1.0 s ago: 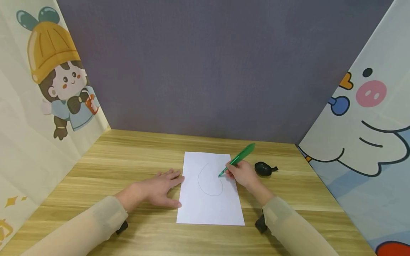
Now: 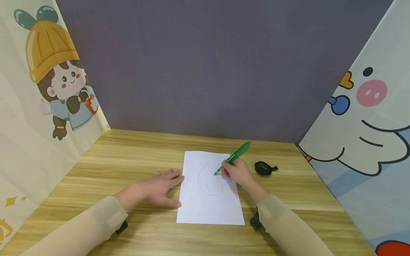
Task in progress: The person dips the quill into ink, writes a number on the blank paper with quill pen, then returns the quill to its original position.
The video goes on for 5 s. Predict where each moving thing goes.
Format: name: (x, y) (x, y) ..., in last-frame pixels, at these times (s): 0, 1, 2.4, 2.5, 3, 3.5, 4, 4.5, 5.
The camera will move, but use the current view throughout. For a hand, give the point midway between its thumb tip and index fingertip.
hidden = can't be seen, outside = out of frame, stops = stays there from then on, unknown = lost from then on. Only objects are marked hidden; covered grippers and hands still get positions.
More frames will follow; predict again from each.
green feather quill pen: (233, 157) (227, 157) (221, 159) (221, 159) (218, 161) (217, 163) (217, 163) (221, 161) (237, 157)
right hand: (225, 166) (219, 166) (212, 169) (212, 169) (210, 171) (209, 173) (209, 175) (212, 170) (227, 165)

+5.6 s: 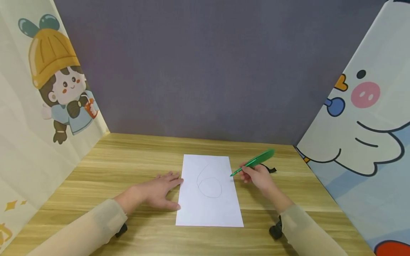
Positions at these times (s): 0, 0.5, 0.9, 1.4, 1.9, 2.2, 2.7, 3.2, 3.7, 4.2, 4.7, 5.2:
green feather quill pen: (253, 162) (258, 162) (263, 161) (268, 162) (268, 168) (262, 171) (258, 174) (260, 176) (270, 178) (278, 183) (280, 186) (280, 188)
right hand: (244, 168) (250, 167) (253, 166) (257, 166) (257, 168) (256, 169) (259, 165) (261, 166) (273, 171) (282, 177) (282, 180) (282, 181)

